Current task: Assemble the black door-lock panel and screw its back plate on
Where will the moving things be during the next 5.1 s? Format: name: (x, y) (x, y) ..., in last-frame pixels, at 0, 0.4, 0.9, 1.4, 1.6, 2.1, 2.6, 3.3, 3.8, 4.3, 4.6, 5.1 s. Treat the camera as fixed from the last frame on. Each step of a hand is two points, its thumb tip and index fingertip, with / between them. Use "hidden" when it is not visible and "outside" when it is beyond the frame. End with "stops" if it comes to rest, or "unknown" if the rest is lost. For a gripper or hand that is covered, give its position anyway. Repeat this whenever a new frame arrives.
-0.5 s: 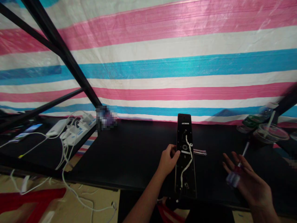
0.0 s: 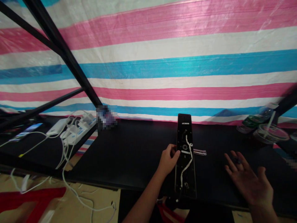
screwdriver with purple and red handle: (235, 162) (246, 171) (248, 169) (246, 167) (245, 165) (243, 164) (238, 165) (248, 169) (258, 174) (251, 170) (251, 172) (232, 156)
right hand: (262, 165)/(238, 154) (267, 166)/(237, 155) (247, 167)/(236, 159) (244, 166)/(240, 169) (239, 165)/(235, 163) (241, 165)/(236, 166) (239, 165)/(237, 153) (241, 167)/(237, 165) (251, 162)/(245, 156) (242, 163)/(236, 160) (240, 164)/(239, 154) (234, 164)/(235, 155)

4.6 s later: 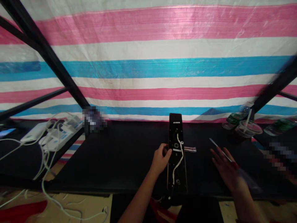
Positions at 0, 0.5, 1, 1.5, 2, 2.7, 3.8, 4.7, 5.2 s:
screwdriver with purple and red handle: (234, 164) (218, 151) (244, 165) (189, 140) (190, 134) (170, 119) (174, 117) (199, 102) (188, 99)
left hand: (171, 149)/(170, 148) (171, 149)/(170, 147) (171, 149)/(170, 146) (172, 151)/(169, 138) (175, 155)/(168, 137) (175, 155)/(168, 138) (171, 131)/(172, 129) (156, 144)/(154, 139) (172, 160)/(172, 148)
right hand: (225, 158)/(224, 149) (220, 158)/(221, 150) (232, 157)/(226, 158) (183, 139)/(178, 142) (183, 134)/(178, 136) (168, 122)/(168, 123) (172, 122)/(168, 120) (193, 102)/(191, 105) (183, 102)/(182, 105)

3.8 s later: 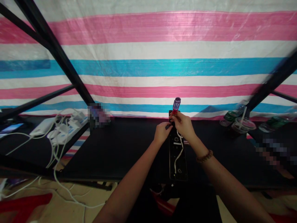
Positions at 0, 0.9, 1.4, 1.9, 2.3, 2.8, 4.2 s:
screwdriver with purple and red handle: (174, 113) (197, 99) (187, 97) stops
left hand: (172, 127)/(173, 125) (157, 139)/(156, 134) (172, 153)/(172, 142) stops
right hand: (172, 117)/(169, 116) (192, 99)/(190, 102) (183, 99)/(182, 102) (181, 100)/(181, 102) (182, 100)/(182, 102) (181, 99)/(181, 99) (180, 100)/(183, 102)

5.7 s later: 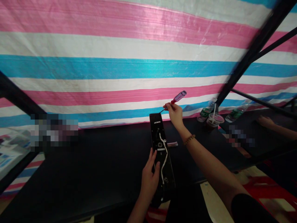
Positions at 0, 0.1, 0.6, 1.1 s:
screwdriver with purple and red handle: (173, 102) (172, 102) (182, 103) (177, 132)
left hand: (158, 162)/(156, 151) (158, 162)/(156, 151) (153, 159)/(151, 149) (147, 153)/(147, 151)
right hand: (167, 103)/(165, 106) (167, 103)/(165, 106) (173, 104)/(170, 107) (171, 133)/(170, 136)

